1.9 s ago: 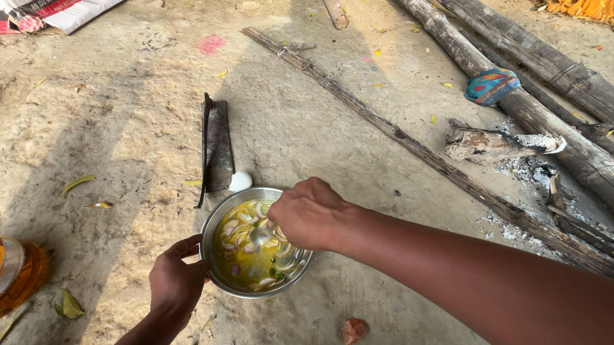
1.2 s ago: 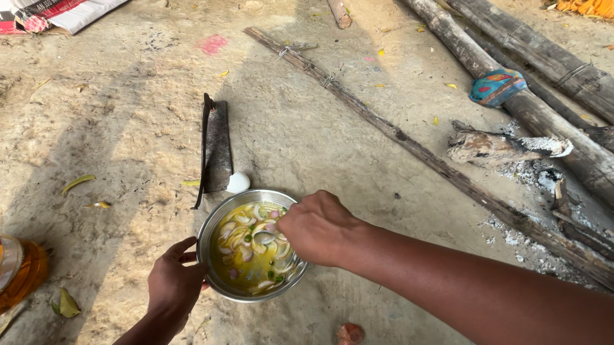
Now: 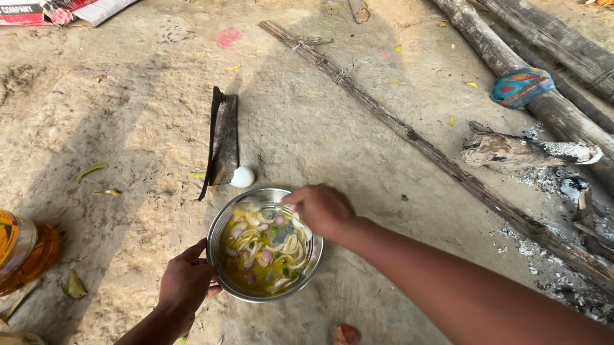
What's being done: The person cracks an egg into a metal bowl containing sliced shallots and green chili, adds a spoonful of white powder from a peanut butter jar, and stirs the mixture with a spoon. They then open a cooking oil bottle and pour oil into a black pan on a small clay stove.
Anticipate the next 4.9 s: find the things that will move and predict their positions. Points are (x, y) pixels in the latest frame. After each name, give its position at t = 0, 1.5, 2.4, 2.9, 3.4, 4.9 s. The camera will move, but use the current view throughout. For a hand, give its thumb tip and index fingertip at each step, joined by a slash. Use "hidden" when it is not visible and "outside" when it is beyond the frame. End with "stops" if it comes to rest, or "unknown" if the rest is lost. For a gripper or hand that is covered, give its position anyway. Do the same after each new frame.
round steel bowl: (265, 245) (262, 243) (260, 244) (254, 232) (250, 226) (251, 243)
metal spoon: (275, 205) (294, 229) (279, 249) (287, 248) (299, 241) (296, 201)
left hand: (215, 272)/(208, 241) (209, 270)/(201, 242) (203, 263)/(202, 238) (202, 253)/(196, 235) (208, 258)/(192, 237) (201, 274)/(191, 248)
right hand: (294, 208)/(283, 207) (316, 226)/(306, 228) (309, 242)/(299, 244) (307, 241)/(301, 246) (329, 230)/(310, 233) (317, 198)/(311, 202)

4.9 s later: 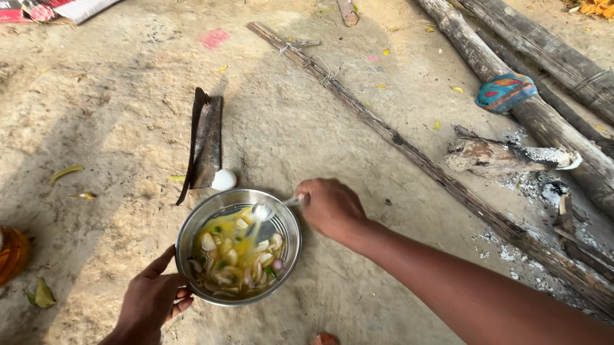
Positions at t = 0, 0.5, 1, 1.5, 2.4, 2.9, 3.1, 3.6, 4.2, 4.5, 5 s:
metal spoon: (283, 204) (253, 240) (251, 260) (235, 255) (244, 261) (281, 248) (285, 217) (282, 200) (259, 204) (242, 247) (276, 199)
left hand: (185, 279)/(176, 252) (186, 287)/(176, 254) (181, 287)/(173, 256) (178, 287)/(168, 264) (187, 286)/(177, 256) (199, 275)/(173, 237) (204, 268)/(187, 229) (204, 268)/(184, 233) (185, 280)/(178, 249) (188, 280)/(180, 249) (192, 278)/(179, 245)
right hand: (304, 202)/(298, 206) (288, 221)/(271, 228) (292, 249)/(265, 248) (257, 244)/(244, 244) (270, 259)/(250, 256) (317, 231)/(291, 235) (319, 204)/(294, 206) (309, 198)/(301, 196) (285, 215)/(268, 207) (281, 227)/(247, 232) (311, 200)/(287, 193)

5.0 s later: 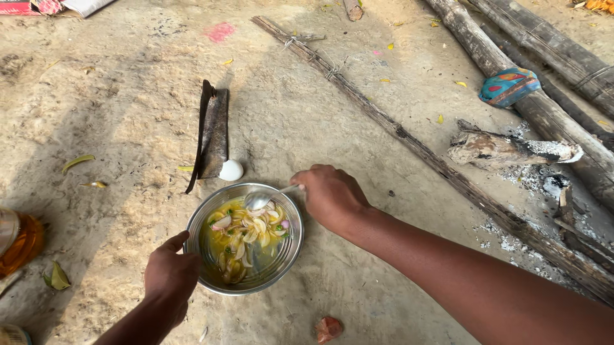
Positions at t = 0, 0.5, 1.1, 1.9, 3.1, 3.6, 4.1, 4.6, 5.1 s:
metal spoon: (281, 192) (274, 222) (251, 237) (269, 226) (267, 229) (276, 211) (272, 193) (251, 242) (275, 210)
right hand: (315, 192)/(292, 186) (302, 226)/(283, 220) (274, 226)/(247, 232) (299, 227)/(274, 222) (308, 209)/(277, 218) (305, 221)/(285, 209) (303, 205)/(284, 193) (284, 222)/(253, 238) (305, 197)/(285, 197)

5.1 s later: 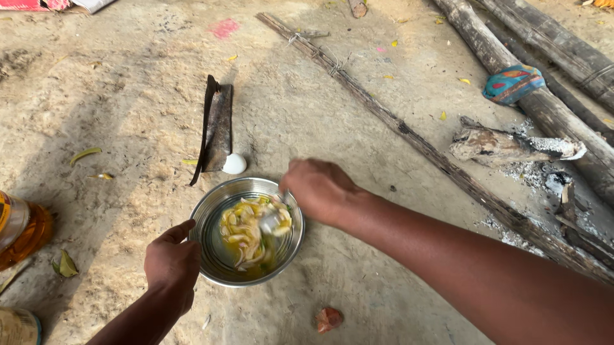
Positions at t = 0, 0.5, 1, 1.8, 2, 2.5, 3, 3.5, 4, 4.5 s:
metal spoon: (278, 205) (280, 201) (268, 242) (268, 218) (269, 219) (263, 221) (246, 225) (271, 198) (278, 233) (273, 241)
left hand: (193, 256)/(188, 225) (198, 261)/(187, 230) (202, 272)/(183, 247) (191, 273)/(178, 242) (191, 272)/(179, 242) (189, 272)/(180, 241) (187, 271)/(181, 240) (197, 264)/(183, 242) stops
right hand: (308, 192)/(288, 192) (304, 215)/(285, 201) (298, 242)/(277, 237) (292, 226)/(277, 215) (294, 228)/(279, 216) (293, 229)/(280, 222) (272, 229)/(257, 234) (321, 206)/(291, 201) (312, 232)/(293, 233) (307, 232)/(299, 236)

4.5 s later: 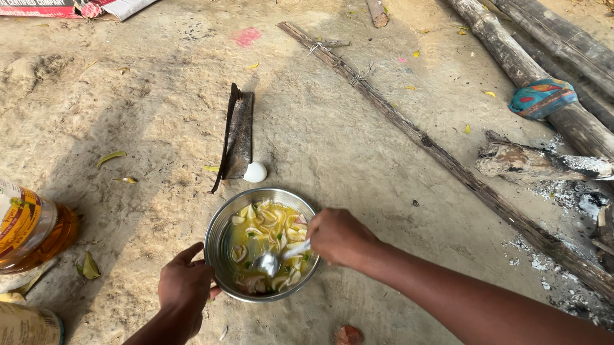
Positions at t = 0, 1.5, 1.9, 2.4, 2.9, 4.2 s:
metal spoon: (293, 252) (285, 231) stops
clear cooking oil jar with red lid: (30, 228) (30, 228) (30, 228) (30, 228) (30, 228) (17, 215)
left hand: (213, 273)/(199, 250) (223, 235)/(220, 221) (211, 220)/(206, 220) (147, 185)/(136, 215) (82, 171)/(92, 168) (36, 182)/outside
right hand: (323, 243)/(315, 245) (288, 230)/(301, 193) (261, 225)/(263, 183) (192, 196)/(196, 150) (82, 188)/(97, 154) outside

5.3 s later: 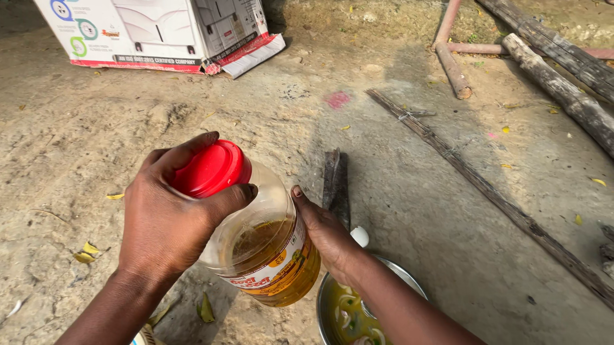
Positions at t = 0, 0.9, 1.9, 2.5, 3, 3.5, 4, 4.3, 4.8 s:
clear cooking oil jar with red lid: (252, 233) (342, 195) (582, 252) outside hidden hidden hidden hidden hidden
left hand: (248, 196)/(210, 144) (284, 145)/(259, 97) (419, 93)/(405, 81) outside outside unknown
right hand: (297, 192)/(283, 202) (403, 195)/(327, 203) (547, 246)/(436, 233) outside outside unknown

